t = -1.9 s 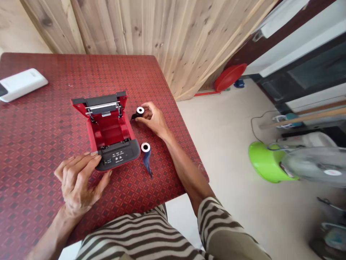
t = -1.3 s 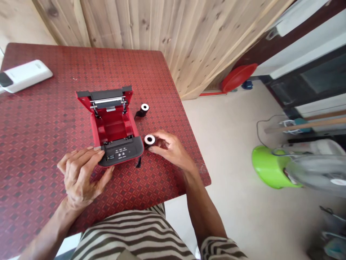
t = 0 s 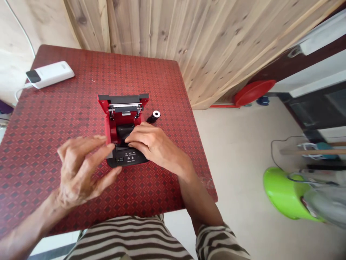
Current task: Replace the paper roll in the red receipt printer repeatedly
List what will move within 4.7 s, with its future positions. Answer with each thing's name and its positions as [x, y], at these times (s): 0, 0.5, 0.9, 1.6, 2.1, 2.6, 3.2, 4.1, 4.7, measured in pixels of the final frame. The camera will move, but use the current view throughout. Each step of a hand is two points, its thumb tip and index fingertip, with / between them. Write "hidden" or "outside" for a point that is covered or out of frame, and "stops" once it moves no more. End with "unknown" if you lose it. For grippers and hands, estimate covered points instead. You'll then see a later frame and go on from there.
black and red receipt printer lid: [124, 103] [130, 116] [127, 123] [127, 126] [127, 126] [126, 118] [125, 104] stops
black paper roll with white core: [125, 131] hidden hidden hidden hidden [127, 137] [123, 133] [173, 142] [157, 154]
left hand: [117, 164]/[113, 146] [123, 150]/[122, 111] [135, 172]/[135, 140] [110, 168]/[103, 157] [119, 168]/[113, 155] [122, 170]/[112, 151] [124, 167]/[116, 155] [125, 163]/[123, 146] [122, 165]/[123, 150]
right hand: [128, 143]/[124, 147] [142, 148]/[133, 152] [140, 151]/[133, 154] [161, 134]/[157, 141] [158, 134]/[156, 142] [157, 137]/[155, 141] [124, 128]/[121, 131] [168, 150]/[169, 141] [164, 156]/[159, 141]

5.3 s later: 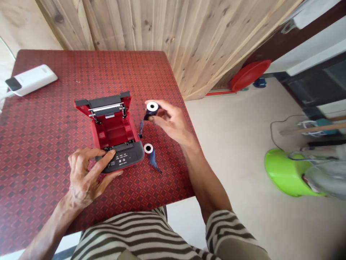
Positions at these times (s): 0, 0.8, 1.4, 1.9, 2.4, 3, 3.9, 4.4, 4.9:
black and red receipt printer lid: [104, 105] [104, 105] [104, 105] [104, 105] [114, 123] [114, 125] [106, 103] stops
black paper roll with white core: [151, 109] [113, 135] [113, 134] [114, 135] hidden hidden hidden [116, 135] [111, 134]
left hand: [117, 167]/[114, 153] [117, 168]/[113, 153] [112, 171]/[106, 150] [91, 122]/[82, 83] [112, 170]/[108, 138] [115, 176]/[110, 144] [110, 176]/[97, 155] [113, 178]/[98, 158] [111, 173]/[99, 160]
right hand: [147, 118]/[146, 104] [112, 130]/[114, 136] [113, 153]/[116, 152] [116, 144]/[113, 150] [125, 153]/[116, 153] [140, 144]/[134, 141] [147, 134]/[144, 134] [136, 134]/[132, 134] [111, 127]/[107, 134]

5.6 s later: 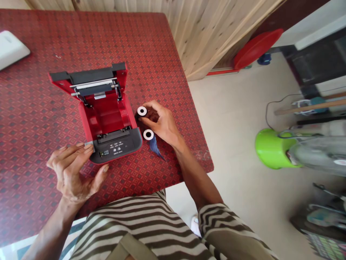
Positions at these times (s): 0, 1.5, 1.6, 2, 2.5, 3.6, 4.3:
black and red receipt printer lid: [91, 81] [91, 81] [91, 81] [91, 81] [103, 107] [91, 82] [91, 82]
black paper roll with white core: [149, 136] hidden [104, 123] [104, 125] hidden hidden hidden
left hand: [106, 165]/[89, 151] [108, 163]/[91, 152] [107, 164]/[91, 153] [80, 135]/[39, 88] [106, 161]/[96, 118] [90, 175]/[78, 149] [105, 164]/[94, 155]

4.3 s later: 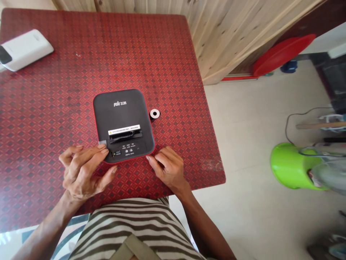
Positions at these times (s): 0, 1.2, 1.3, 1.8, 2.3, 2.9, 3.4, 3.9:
black paper roll with white core: hidden [118, 121] [117, 121] [177, 136] [159, 146] stops
black paper roll with white core: [154, 115] [154, 115] [154, 115] [154, 115] [154, 115] [158, 110] [116, 118] [116, 122]
right hand: [149, 154]/[155, 168] [117, 116]/[112, 119] [119, 117]/[112, 117] [168, 144]/[175, 130] [157, 154]/[157, 140] [156, 118]/[155, 110] [123, 115]/[120, 120] [123, 116]/[119, 119]

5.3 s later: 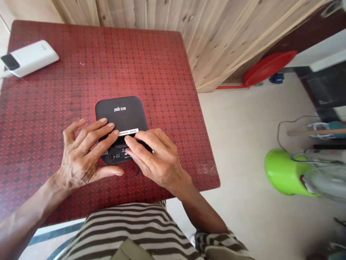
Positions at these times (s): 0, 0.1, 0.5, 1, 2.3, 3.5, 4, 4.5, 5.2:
black and red receipt printer lid: [121, 116] [120, 116] [113, 91] stops
black paper roll with white core: [156, 150] [156, 150] [156, 150] [156, 150] [156, 150] [156, 150] [125, 130] [122, 129] [118, 127]
left hand: [124, 169]/[121, 135] [123, 169]/[121, 135] [112, 172]/[105, 153] [116, 169]/[111, 159] [115, 169]/[102, 154] [113, 167]/[101, 154] [114, 168]/[102, 154] [115, 171]/[101, 154] [97, 113]/[75, 56]
right hand: [131, 150]/[123, 143] [133, 150]/[123, 141] [154, 127]/[151, 124] [152, 127]/[148, 127] unknown

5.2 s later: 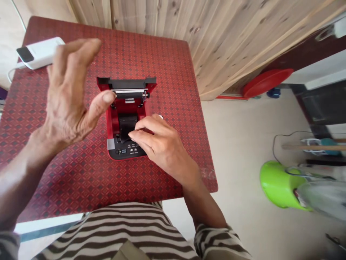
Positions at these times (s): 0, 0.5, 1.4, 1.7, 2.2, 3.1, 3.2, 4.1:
black and red receipt printer lid: [127, 87] [131, 112] [131, 114] [131, 114] [130, 111] [127, 87] stops
black paper roll with white core: [128, 123] hidden hidden hidden hidden [124, 125] [123, 122] [163, 150]
left hand: [113, 106]/[99, 52] [132, 166]/[131, 130] [116, 172]/[111, 152] [117, 173]/[113, 151] [121, 173]/[113, 145] [120, 172]/[113, 151] [121, 172]/[113, 150] [121, 169]/[112, 144]
right hand: [136, 133]/[131, 141] [142, 141]/[135, 141] [154, 153]/[155, 163] [151, 151]/[152, 159] [154, 153]/[156, 164] [123, 114]/[119, 118] [123, 115]/[120, 118] [159, 154]/[160, 146]

